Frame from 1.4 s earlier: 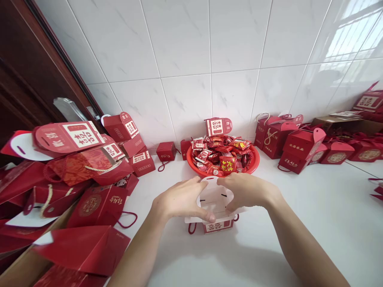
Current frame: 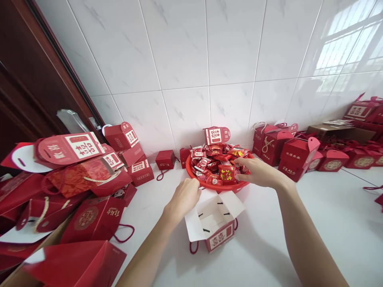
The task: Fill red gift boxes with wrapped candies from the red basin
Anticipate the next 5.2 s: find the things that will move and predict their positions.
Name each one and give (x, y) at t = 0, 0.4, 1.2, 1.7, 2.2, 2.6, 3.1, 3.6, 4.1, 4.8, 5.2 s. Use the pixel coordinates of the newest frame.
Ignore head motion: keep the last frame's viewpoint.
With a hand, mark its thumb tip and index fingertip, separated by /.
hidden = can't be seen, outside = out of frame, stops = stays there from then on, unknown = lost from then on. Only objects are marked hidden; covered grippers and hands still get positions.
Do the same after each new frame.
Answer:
red and white patterned candy packet: hidden hidden hidden hidden (223, 159) (235, 155) stops
left hand: (197, 190)/(200, 195) (198, 190)/(199, 193) (221, 186)/(221, 175) (221, 176)/(223, 165) (218, 162)/(219, 154) (209, 165)/(214, 161) (214, 156)/(215, 159) (223, 159)/(222, 162) (212, 167)/(218, 162) (221, 181)/(222, 176) (219, 177)/(223, 175)
right hand: (237, 174)/(233, 164) (232, 177)/(227, 165) (235, 160)/(236, 157) (235, 161)/(236, 155) (222, 158)/(225, 158) (230, 153)/(236, 155) (228, 153)/(231, 157) (222, 161)/(230, 162) (232, 152)/(237, 154) stops

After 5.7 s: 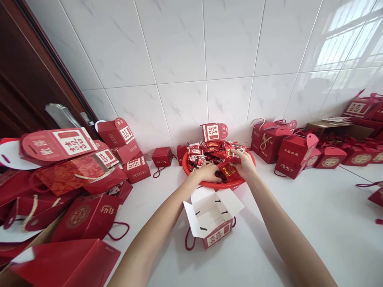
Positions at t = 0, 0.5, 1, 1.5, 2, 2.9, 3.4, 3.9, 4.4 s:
left hand: (222, 180)/(217, 179) (222, 184)/(220, 182) (224, 184)/(222, 182) (222, 183)/(226, 181) (222, 184)/(224, 183) (216, 156)/(214, 149) (215, 153)/(214, 148) (213, 150)/(216, 154) (215, 171)/(224, 169)

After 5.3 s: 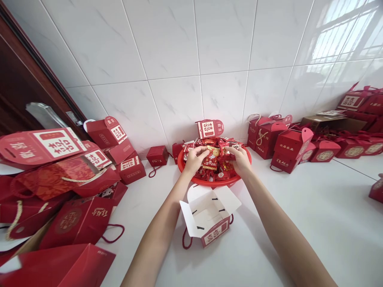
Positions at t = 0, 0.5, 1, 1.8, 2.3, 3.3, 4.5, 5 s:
red candy packet with gold ends: (210, 159) (205, 146) (203, 148) (202, 163) (204, 160) (201, 153) (209, 213) (209, 213)
red and white patterned candy packet: hidden hidden (227, 154) (230, 151) (234, 148) (229, 150) (229, 154) (224, 155)
dark red candy packet with gold picture: hidden hidden hidden (219, 156) (221, 150) (219, 163) (208, 163) (208, 176)
left hand: (211, 151)/(209, 150) (204, 149)/(201, 144) (211, 152)/(206, 144) (204, 166)/(199, 148) (205, 167)/(199, 150) (199, 161)/(196, 147) (206, 178)/(210, 170) (204, 171)/(202, 174)
right hand: (225, 147)/(229, 149) (219, 149)/(225, 151) (215, 156)/(217, 151) (213, 161)/(210, 148) (215, 160)/(215, 149) (212, 162)/(206, 147) (212, 170)/(209, 160) (207, 160)/(211, 161)

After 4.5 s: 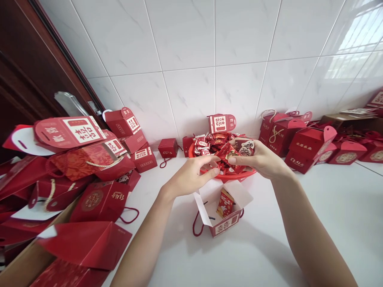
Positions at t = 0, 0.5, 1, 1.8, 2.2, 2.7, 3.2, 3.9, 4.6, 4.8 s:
red gift box with white label: (223, 210) (223, 210) (223, 210) (223, 210) (222, 211) (227, 218) (218, 212) (221, 214) (223, 214) (226, 217)
red and white patterned candy packet: (246, 147) (240, 149) (230, 174) (213, 214) (213, 214) (213, 214) hidden hidden hidden hidden
dark red candy packet with gold picture: (226, 155) (225, 168) (204, 170) (227, 174) (220, 221) (220, 221) hidden hidden hidden hidden
left hand: (220, 170)/(223, 163) (219, 163)/(217, 166) (201, 163)/(196, 170) (210, 178)/(210, 175) (207, 201)/(207, 190) (208, 211)/(211, 203) (206, 206)/(203, 200) (216, 206)/(211, 196) (224, 215)/(220, 202) (225, 217)/(227, 202)
right hand: (228, 162)/(224, 153) (223, 153)/(226, 154) unknown

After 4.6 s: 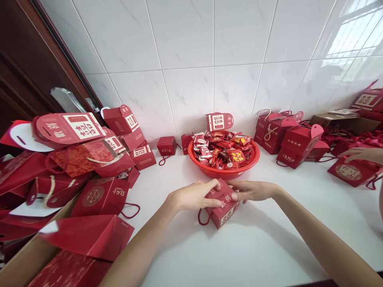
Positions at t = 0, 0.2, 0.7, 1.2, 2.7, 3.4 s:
red gift box with white label: (222, 204) (225, 207) (227, 203) (224, 202) (318, 167) (307, 163)
left hand: (223, 205)/(219, 195) (224, 207)/(226, 194) (229, 202)/(233, 190) (223, 179)/(224, 160) (233, 206)/(238, 209) (234, 208)/(239, 211)
right hand: (230, 200)/(222, 195) (231, 191)/(238, 196) (228, 186)/(234, 189) (227, 180)/(234, 183) (326, 150)/(330, 151) (313, 146)/(317, 148)

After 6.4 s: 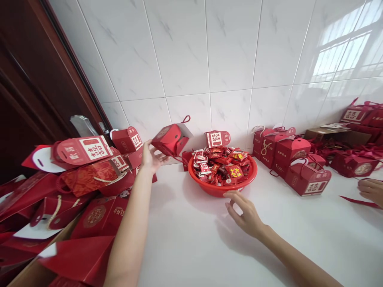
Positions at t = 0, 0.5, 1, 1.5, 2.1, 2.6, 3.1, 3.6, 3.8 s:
small red gift box with round emblem: (172, 140) (216, 201) (218, 220) (220, 229) (220, 236) (228, 235) (224, 217) (227, 217) (227, 217)
left hand: (154, 138)/(162, 146) (208, 171)/(211, 186) (227, 211)/(223, 219) (220, 203)/(211, 205) (201, 246)/(209, 214) (211, 247)/(212, 222) (211, 224)/(215, 199) (213, 220)/(212, 197) (215, 218)/(213, 205)
right hand: (229, 202)/(224, 198) (236, 192)/(233, 173) (226, 199)/(229, 199) (230, 203)/(222, 207) (225, 209)/(225, 211) (246, 255)/(233, 210) (236, 231)/(236, 208) (243, 219)/(238, 205) (243, 217)/(243, 207)

